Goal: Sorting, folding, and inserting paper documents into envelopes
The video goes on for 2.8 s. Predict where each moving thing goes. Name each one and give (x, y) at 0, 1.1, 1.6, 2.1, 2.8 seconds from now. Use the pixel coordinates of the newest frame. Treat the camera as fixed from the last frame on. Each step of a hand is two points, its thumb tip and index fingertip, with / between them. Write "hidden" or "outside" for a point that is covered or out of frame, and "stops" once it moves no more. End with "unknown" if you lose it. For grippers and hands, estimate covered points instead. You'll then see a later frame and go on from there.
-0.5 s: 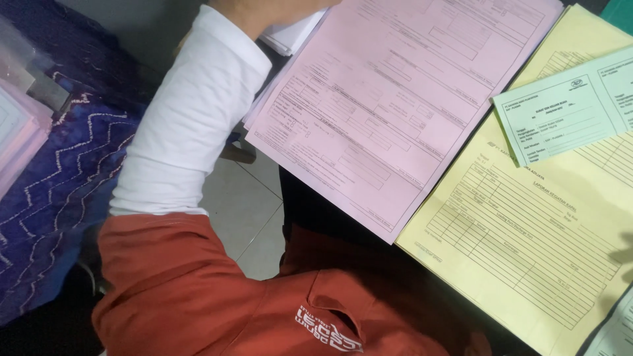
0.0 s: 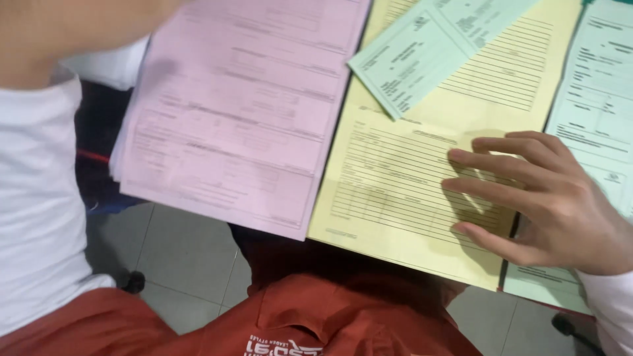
bundle of green paper slips: (447, 31) (581, 155) (549, 161) (532, 141) (519, 148)
left hand: (337, 52)/outside (547, 238)/(550, 188) (526, 180)/(510, 135) (530, 159)/(500, 158) (523, 143)/(499, 145)
right hand: (458, 228)/(446, 185) (630, 144)/(574, 83) (535, 198)/(526, 161) (565, 162)/(522, 143) (560, 183)/(562, 178)

